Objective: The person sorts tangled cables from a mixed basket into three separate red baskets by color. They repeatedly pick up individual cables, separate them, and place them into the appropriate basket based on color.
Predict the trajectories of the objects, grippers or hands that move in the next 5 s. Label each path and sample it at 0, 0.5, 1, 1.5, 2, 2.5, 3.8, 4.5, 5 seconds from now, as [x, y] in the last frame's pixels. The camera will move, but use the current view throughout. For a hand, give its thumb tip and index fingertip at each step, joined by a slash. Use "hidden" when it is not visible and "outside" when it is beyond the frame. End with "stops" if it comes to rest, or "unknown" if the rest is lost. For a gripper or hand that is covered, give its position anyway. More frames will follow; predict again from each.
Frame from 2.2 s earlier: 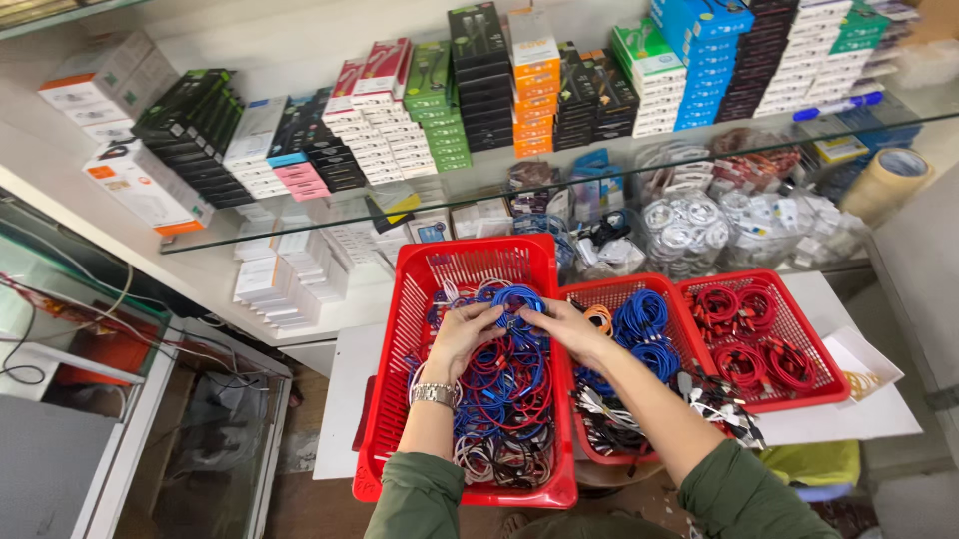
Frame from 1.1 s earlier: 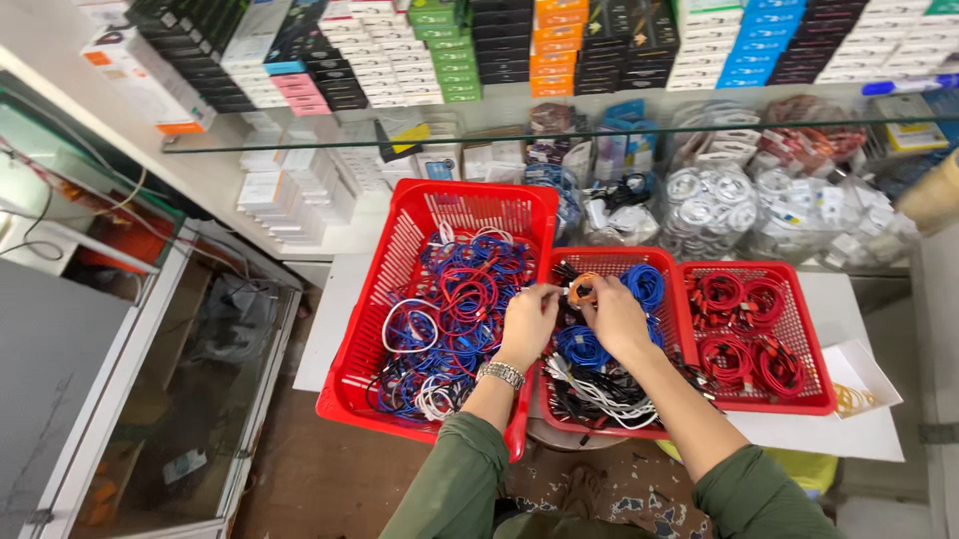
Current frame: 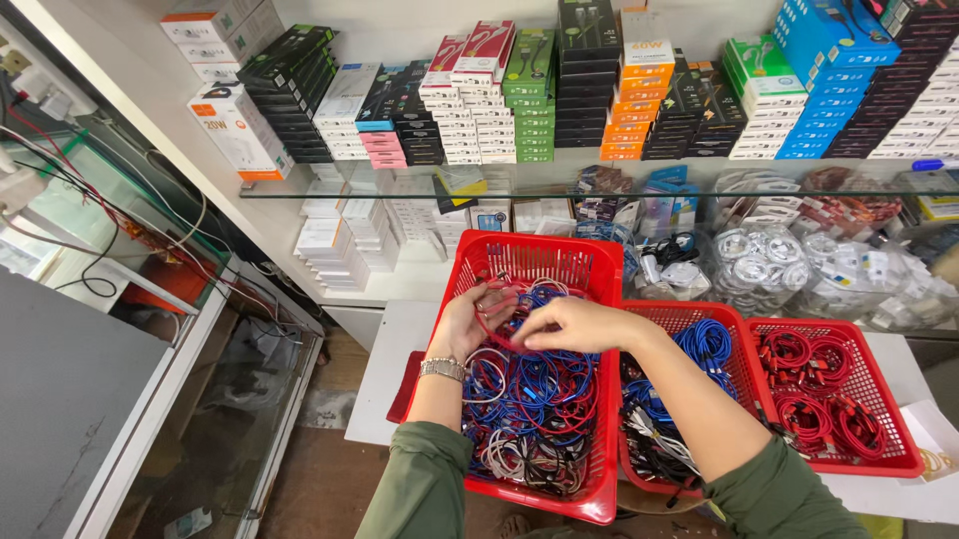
red cable: [502, 329] [517, 308] [525, 303] [531, 292] [534, 303] [565, 295] [585, 296] [583, 272] [612, 288]
left hand: [482, 277]/[505, 280] [510, 289]/[506, 288] [462, 289]/[482, 289] [509, 286]/[527, 307] [479, 310]/[488, 299] [577, 296]/[559, 292] [566, 281]/[561, 282] [545, 269]/[549, 262] [601, 289]/[595, 282]
right hand: [526, 334]/[513, 330] [516, 325]/[517, 296] [582, 281]/[576, 285] [544, 278]/[536, 288] [592, 298]/[581, 299] [580, 310]/[566, 300] [619, 304]/[609, 280] [644, 306]/[644, 310] [639, 303]/[631, 285]

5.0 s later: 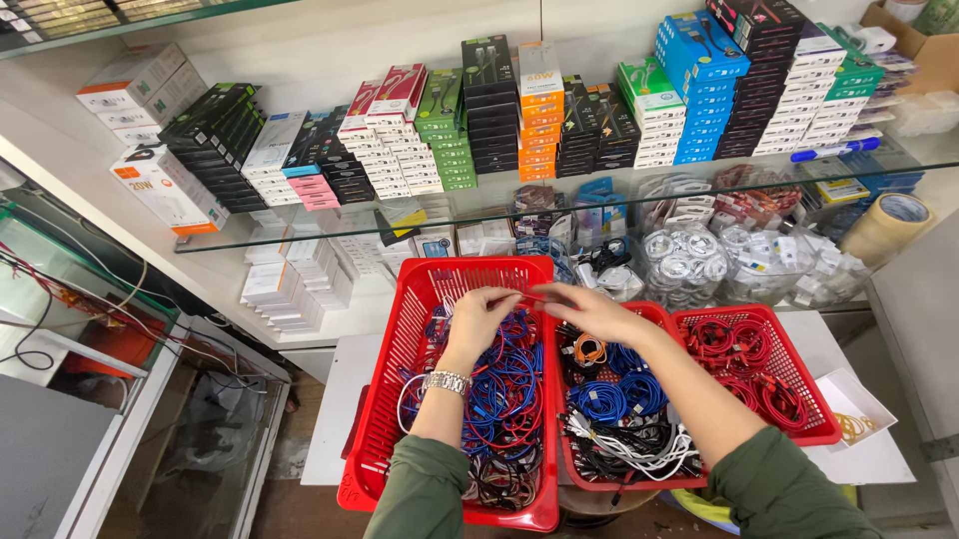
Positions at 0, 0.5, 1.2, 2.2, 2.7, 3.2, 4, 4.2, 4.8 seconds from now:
red cable: [527, 296] [496, 310] [504, 301] [495, 301] [488, 310] [481, 321] [480, 318] [467, 290] [520, 319]
left hand: [514, 298]/[510, 293] [486, 296]/[476, 297] [492, 306]/[496, 322] [459, 267]/[484, 266] [473, 289]/[480, 303] [462, 267]/[478, 263] [460, 264]/[469, 267] [483, 301]/[467, 299] [502, 347]/[503, 345]
right hand: [554, 307]/[549, 291] [516, 308]/[510, 279] [535, 288]/[530, 286] [517, 311]/[517, 317] [507, 330]/[503, 336] [494, 374]/[488, 376] [498, 351]/[490, 361] [533, 322]/[530, 327] [579, 292]/[586, 291]

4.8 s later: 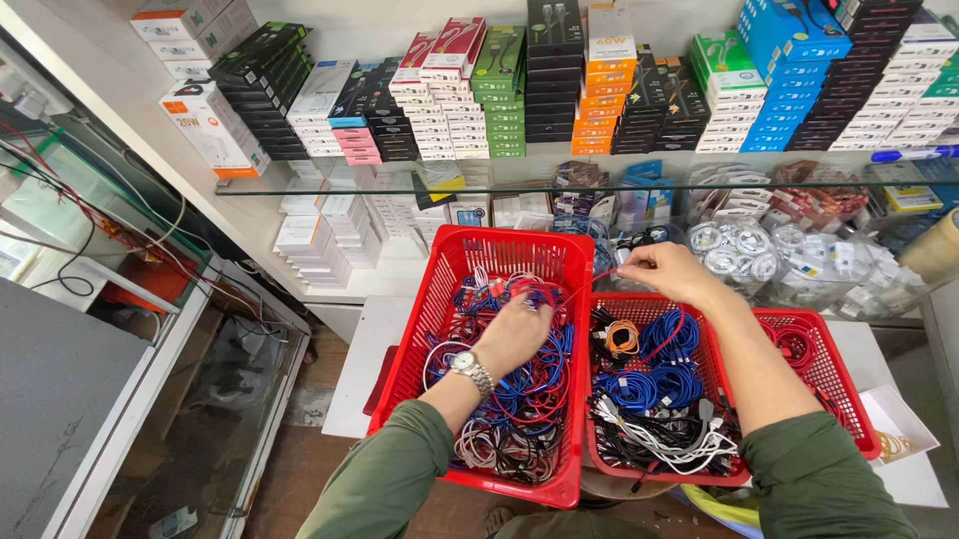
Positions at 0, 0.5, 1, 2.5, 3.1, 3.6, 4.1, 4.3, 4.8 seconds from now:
red cable: [554, 295] [546, 301] [510, 256] [565, 267] [578, 272] [625, 296] [705, 314] [773, 338] [808, 370]
left hand: [533, 321]/[534, 319] [541, 306]/[541, 325] [535, 262]/[527, 258] [553, 230]/[562, 247] [568, 265]/[568, 275] [610, 286]/[615, 290] [711, 312]/[707, 314] [781, 329]/[775, 324] [775, 403]/[782, 399]
right hand: [619, 273]/[625, 273] [568, 306]/[558, 295] [542, 329]/[534, 330] [575, 284]/[568, 279] [617, 271]/[609, 274] [659, 286]/[651, 279] [738, 323]/[732, 306] [816, 338]/[806, 310] [844, 372]/[832, 355]

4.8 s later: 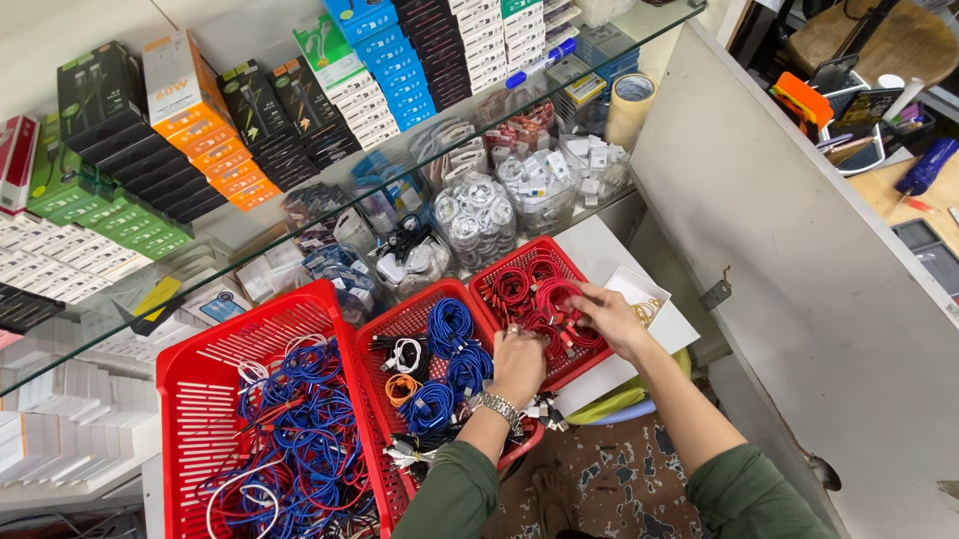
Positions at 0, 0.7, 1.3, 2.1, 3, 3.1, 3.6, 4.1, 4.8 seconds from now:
red cable: [560, 304] [522, 338] [529, 354] stops
white cable: [243, 503] [243, 503] [243, 503] [216, 387] [238, 399] [218, 406] [255, 389] [265, 407] [309, 482]
left hand: [540, 356]/[546, 347] [499, 335]/[503, 323] [206, 438]/[214, 426] [183, 464]/[201, 448] [133, 415]/[168, 417] [98, 417]/[145, 407] [165, 458]/[202, 450] [228, 457]/[258, 450] [220, 456]/[171, 432]
right hand: [573, 301]/[563, 287] [526, 326]/[526, 296] [293, 412]/[294, 397] [121, 391]/[132, 382] [207, 495]/[214, 489] [182, 461]/[196, 477] [231, 361]/[251, 355] [223, 417]/[212, 412] [205, 457]/[216, 480]

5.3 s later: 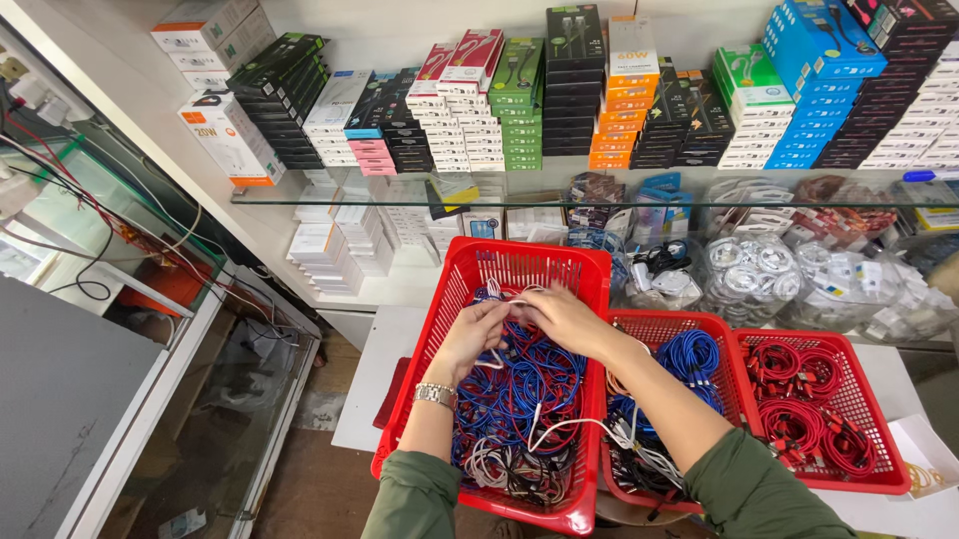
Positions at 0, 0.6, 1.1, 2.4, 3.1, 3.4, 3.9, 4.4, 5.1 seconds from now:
white cable: [517, 322] [474, 347] [483, 307] [480, 295] [489, 294] [514, 327] [552, 314] [584, 317] [635, 320]
left hand: [503, 306]/[516, 317] [460, 279]/[474, 284] [464, 269]/[481, 274] [474, 265]/[486, 270] [496, 270]/[506, 279] [515, 303]/[524, 329] [550, 311]/[557, 314] [579, 314]/[591, 314] [637, 318]/[636, 310]
right hand: [528, 301]/[522, 284] [474, 369]/[467, 374] [490, 342]/[479, 352] [490, 357]/[483, 365] [490, 365]/[479, 368] [534, 318]/[529, 298] [579, 321]/[573, 311] [614, 329]/[610, 318] [666, 325]/[653, 322]

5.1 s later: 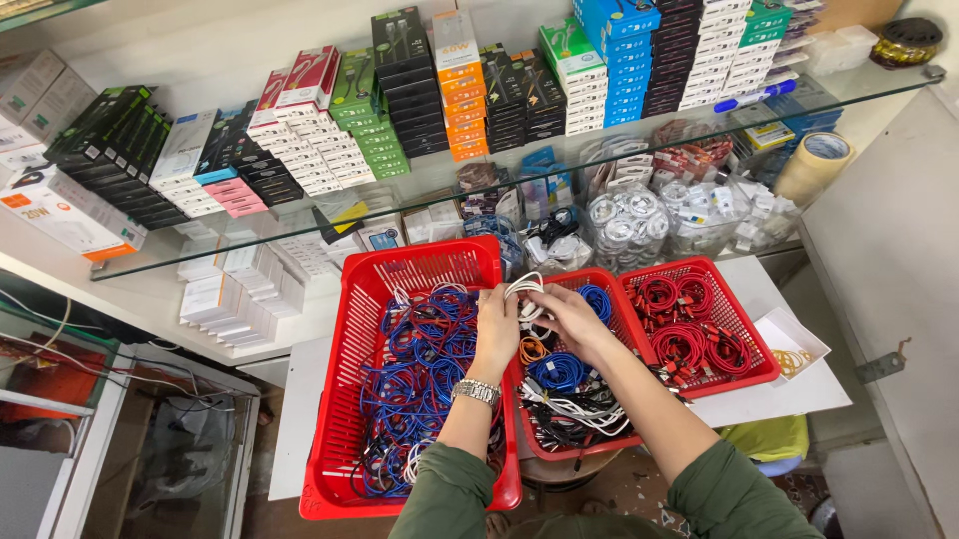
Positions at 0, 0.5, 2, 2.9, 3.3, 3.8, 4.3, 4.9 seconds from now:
white cable: [526, 295] [548, 286] [556, 305] [541, 330] stops
red cable: hidden hidden hidden [421, 331] [394, 366] [383, 322] [407, 327] [440, 269]
left hand: [512, 293]/[512, 286] [539, 284]/[538, 276] [551, 288]/[544, 283] [408, 338]/[413, 335] [384, 339]/[401, 339] [377, 330]/[392, 328] [337, 317]/[356, 311] [392, 321]/[412, 325]
right hand: [537, 293]/[529, 293] [555, 288]/[547, 274] [559, 300]/[553, 279] [430, 343]/[429, 315] [405, 367]/[404, 372] [413, 308]/[417, 321] [457, 312]/[463, 300] [490, 217]/[485, 231]

